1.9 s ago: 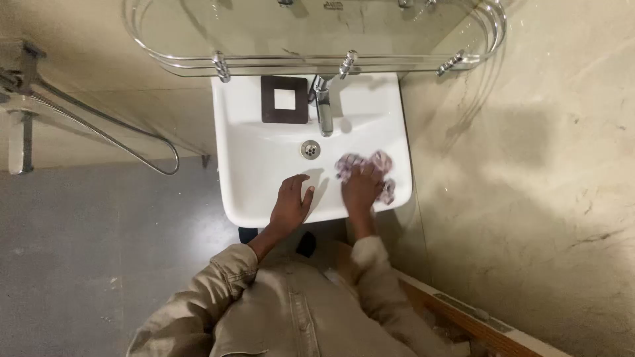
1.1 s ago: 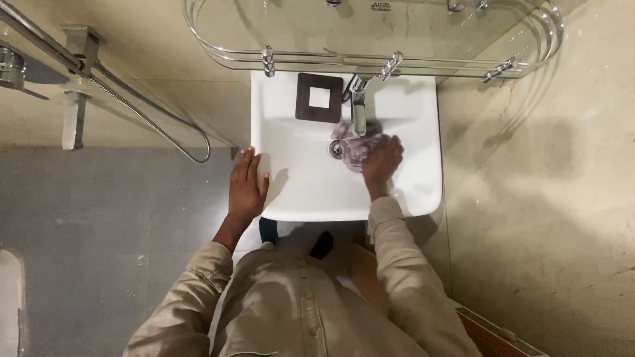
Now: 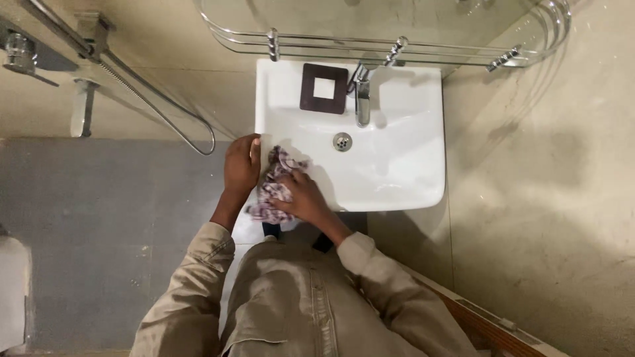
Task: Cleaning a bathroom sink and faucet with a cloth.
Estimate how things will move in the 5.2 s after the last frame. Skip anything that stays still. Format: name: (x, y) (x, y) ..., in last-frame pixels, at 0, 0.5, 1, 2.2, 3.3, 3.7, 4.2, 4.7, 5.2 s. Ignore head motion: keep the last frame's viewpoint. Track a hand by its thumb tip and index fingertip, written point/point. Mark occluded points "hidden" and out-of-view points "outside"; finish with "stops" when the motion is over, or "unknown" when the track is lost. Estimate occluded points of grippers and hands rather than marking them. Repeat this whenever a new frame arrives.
purple and white checked cloth: (279, 186) (363, 173) (249, 104) (434, 134) (417, 164) (313, 178) (276, 176) (260, 96) (277, 175)
left hand: (257, 142)/(258, 137) (271, 153)/(262, 139) (235, 180)/(238, 166) (339, 192)/(333, 178) (340, 187)/(332, 171) (313, 186)/(305, 164) (266, 187)/(253, 164) (266, 189)/(257, 171) (249, 160)/(249, 150)
right hand: (271, 203)/(278, 180) (328, 180)/(342, 164) (246, 122)/(238, 109) (414, 157)/(435, 144) (398, 177)/(413, 173) (304, 180)/(306, 171) (267, 178)/(274, 156) (247, 94)/(244, 75) (275, 194)/(279, 179)

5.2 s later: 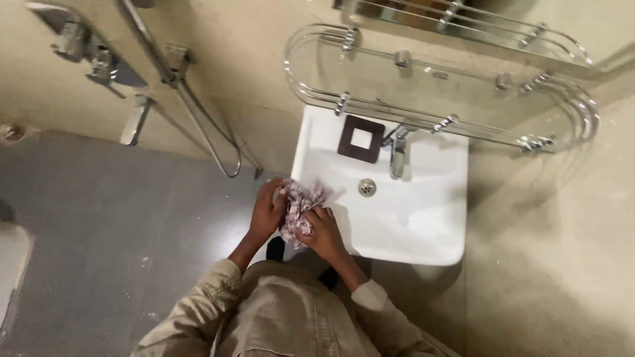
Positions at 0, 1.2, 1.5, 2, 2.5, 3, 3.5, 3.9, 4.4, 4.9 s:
purple and white checked cloth: (303, 209) (323, 224) (311, 170) (299, 187) (346, 229) (423, 222) (442, 164) (447, 199) (327, 217) (298, 124)
left hand: (281, 190)/(282, 181) (314, 175)/(311, 165) (268, 163)/(275, 149) (264, 141)/(274, 135) (326, 166)/(322, 165) (324, 170)/(318, 169) (324, 171)/(318, 171) (323, 174)/(317, 173) (315, 164)/(314, 160) (224, 191)/(237, 185)
right hand: (297, 227)/(304, 213) (314, 215)/(321, 207) (294, 170)/(298, 157) (283, 191)/(286, 174) (343, 234)/(347, 217) (415, 238)/(430, 222) (448, 149)/(469, 151) (442, 202)/(457, 189) (319, 226)/(327, 212) (290, 117)/(295, 100)

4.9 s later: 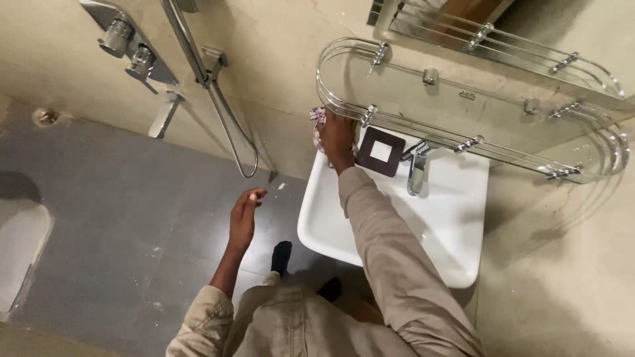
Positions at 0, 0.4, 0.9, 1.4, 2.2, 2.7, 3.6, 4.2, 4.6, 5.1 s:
purple and white checked cloth: (325, 131) (320, 229) (470, 250) (478, 200) (395, 241) (331, 136) (442, 239) (357, 226) (464, 218) (476, 171)
left hand: (250, 193)/(262, 188) (312, 185)/(316, 180) (338, 219)/(332, 218) (338, 212)/(331, 213) (333, 215)/(334, 205) (282, 223)/(277, 207) (346, 202)/(340, 195) (343, 191)/(342, 185) stops
right hand: (319, 123)/(325, 108) (317, 237)/(323, 219) (468, 248)/(484, 243) (480, 187)/(498, 182) (381, 238)/(391, 227) (332, 133)/(331, 116) (438, 238)/(452, 234) (337, 227)/(342, 213) (447, 217)/(461, 214) (444, 176)/(455, 170)

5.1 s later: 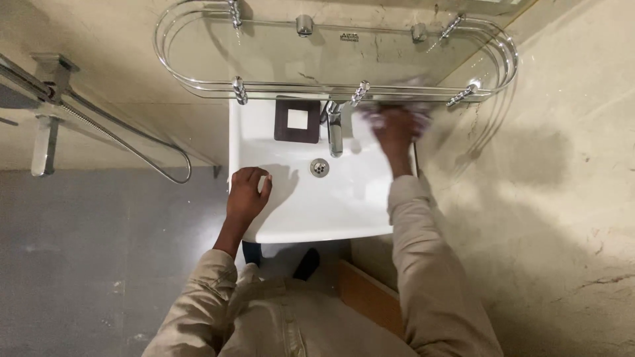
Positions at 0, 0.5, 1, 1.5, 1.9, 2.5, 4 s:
purple and white checked cloth: (397, 115) (386, 203) (313, 205) (356, 200) (261, 209) (235, 155) (350, 206)
left hand: (269, 178)/(267, 174) (272, 179)/(269, 176) (269, 181)/(267, 178) (267, 178)/(264, 175) (224, 171)/(238, 160) (183, 166)/(208, 150) (303, 187)/(299, 176)
right hand: (370, 129)/(378, 119) (358, 213)/(374, 201) (292, 217)/(303, 207) (333, 207)/(353, 193) (249, 216)/(252, 191) (227, 171)/(228, 150) (341, 226)/(351, 203)

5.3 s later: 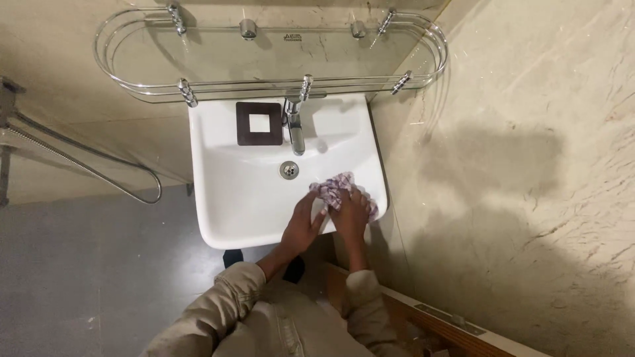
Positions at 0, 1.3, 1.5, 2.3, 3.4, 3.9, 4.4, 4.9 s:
purple and white checked cloth: (343, 194) (245, 217) (226, 187) (200, 221) (252, 217) (242, 214) (334, 198) (374, 197)
left hand: (325, 213)/(316, 192) (254, 246)/(266, 218) (232, 209)/(242, 191) (227, 239)/(223, 220) (244, 207)/(238, 197) (208, 206)/(229, 197) (256, 207)/(252, 201) (298, 212)/(292, 202)
right hand: (332, 204)/(342, 187) (395, 192)/(398, 191) (394, 190)/(397, 190) (390, 194)/(393, 192) (254, 229)/(254, 204) (239, 241)/(237, 205) (325, 202)/(326, 189) (363, 207)/(381, 193)

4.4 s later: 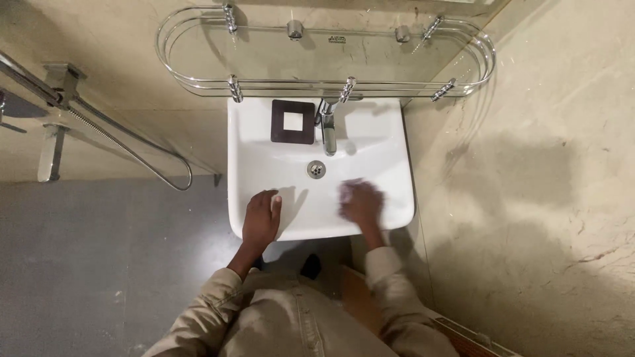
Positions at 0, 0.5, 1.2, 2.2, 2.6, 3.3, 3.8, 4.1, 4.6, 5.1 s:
purple and white checked cloth: (355, 196) (395, 199) (382, 121) (304, 204) (296, 203) (244, 223) (225, 141) (214, 150) (350, 202) (314, 210)
left hand: (280, 199)/(277, 193) (321, 207)/(314, 197) (322, 207)/(314, 203) (286, 193)/(284, 187) (271, 189)/(269, 181) (216, 225)/(223, 215) (219, 210)/(219, 196) (182, 203)/(196, 193) (265, 175)/(260, 171) (270, 177)/(262, 173)
right hand: (346, 200)/(348, 187) (383, 208)/(403, 195) (365, 131)/(371, 119) (295, 215)/(304, 200) (291, 219)/(293, 192) (247, 243)/(248, 216) (234, 151)/(227, 136) (218, 170)/(215, 143) (333, 212)/(350, 194) (303, 220)/(314, 196)

